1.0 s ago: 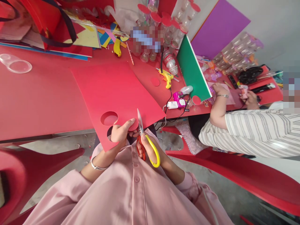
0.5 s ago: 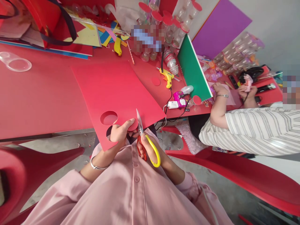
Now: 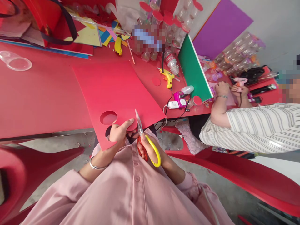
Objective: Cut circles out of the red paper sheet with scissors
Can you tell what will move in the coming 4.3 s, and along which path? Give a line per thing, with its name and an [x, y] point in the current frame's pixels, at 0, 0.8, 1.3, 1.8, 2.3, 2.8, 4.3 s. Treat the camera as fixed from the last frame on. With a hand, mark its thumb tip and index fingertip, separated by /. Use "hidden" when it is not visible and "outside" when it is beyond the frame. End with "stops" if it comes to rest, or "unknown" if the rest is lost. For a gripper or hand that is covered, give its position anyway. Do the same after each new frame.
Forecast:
scissors with yellow and red handles: [144, 139] [142, 140] [140, 140] [137, 141] stops
left hand: [134, 119]/[131, 127] [130, 120]/[125, 130] [127, 120]/[121, 129] [124, 122]/[118, 131] [124, 122]/[119, 131] [123, 123]/[118, 130] [122, 125]/[116, 133]
right hand: [141, 133]/[140, 145] [139, 134]/[134, 142] [136, 136]/[130, 144] [134, 136]/[128, 145] [134, 137]/[129, 146] [132, 138]/[128, 146] [132, 140]/[126, 147]

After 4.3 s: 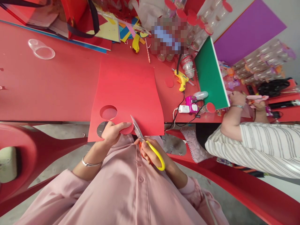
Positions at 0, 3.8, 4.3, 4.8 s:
red paper sheet: [127, 99] [118, 94] [122, 97] [123, 98]
scissors with yellow and red handles: [144, 142] hidden hidden [115, 140]
left hand: [132, 123]/[126, 130] [99, 110]/[95, 114] [104, 114]/[101, 121] [105, 115]/[102, 123]

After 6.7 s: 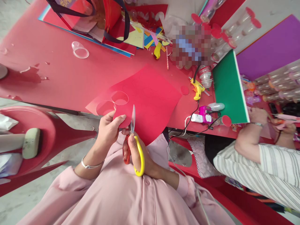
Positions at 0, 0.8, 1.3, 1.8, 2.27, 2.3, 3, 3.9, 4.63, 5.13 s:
left hand: [127, 115]/[123, 120] [127, 116]/[123, 121] [127, 116]/[123, 121] [126, 116]/[122, 121] [125, 115]/[121, 121] [125, 115]/[121, 121] [123, 116]/[120, 122] [123, 115]/[119, 121] [121, 116]/[118, 121] [120, 116]/[117, 122]

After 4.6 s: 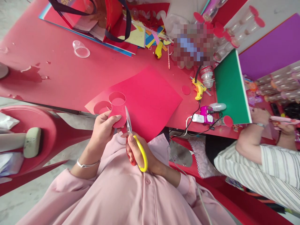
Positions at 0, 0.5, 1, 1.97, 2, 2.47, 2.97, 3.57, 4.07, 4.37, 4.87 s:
scissors with yellow and red handles: [133, 139] [133, 139] hidden hidden hidden [128, 138] [128, 138] [128, 138] [128, 138] [129, 138] [128, 135]
left hand: [122, 116]/[119, 122] [121, 116]/[118, 122] [121, 112]/[115, 119] [117, 112]/[113, 118] [117, 112]/[113, 118] [118, 112]/[113, 118] [117, 112]/[113, 117] [116, 112]/[112, 116] [115, 111]/[111, 117] [115, 111]/[111, 117] [115, 108]/[109, 112]

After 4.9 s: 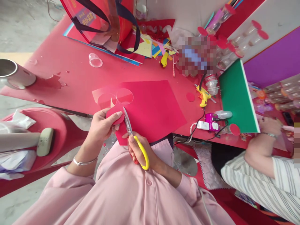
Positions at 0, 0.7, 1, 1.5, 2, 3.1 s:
right hand: [129, 134]/[125, 142] [127, 134]/[128, 144] [127, 133]/[126, 143] [128, 133]/[127, 143] [129, 133]/[124, 140] [128, 131]/[131, 143]

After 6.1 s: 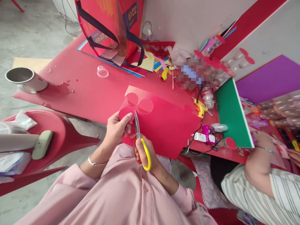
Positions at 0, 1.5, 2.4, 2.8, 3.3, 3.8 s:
red paper sheet: [159, 122] [153, 116] [150, 123] [150, 127] [157, 127] [157, 127]
scissors with yellow and red handles: hidden [148, 122] [138, 149] [139, 154] [136, 153] [136, 151]
left hand: [135, 114]/[128, 119] [147, 105]/[143, 105] [123, 117]/[120, 119] [130, 122]/[127, 124] [128, 126]/[125, 128] [129, 126]/[125, 127]

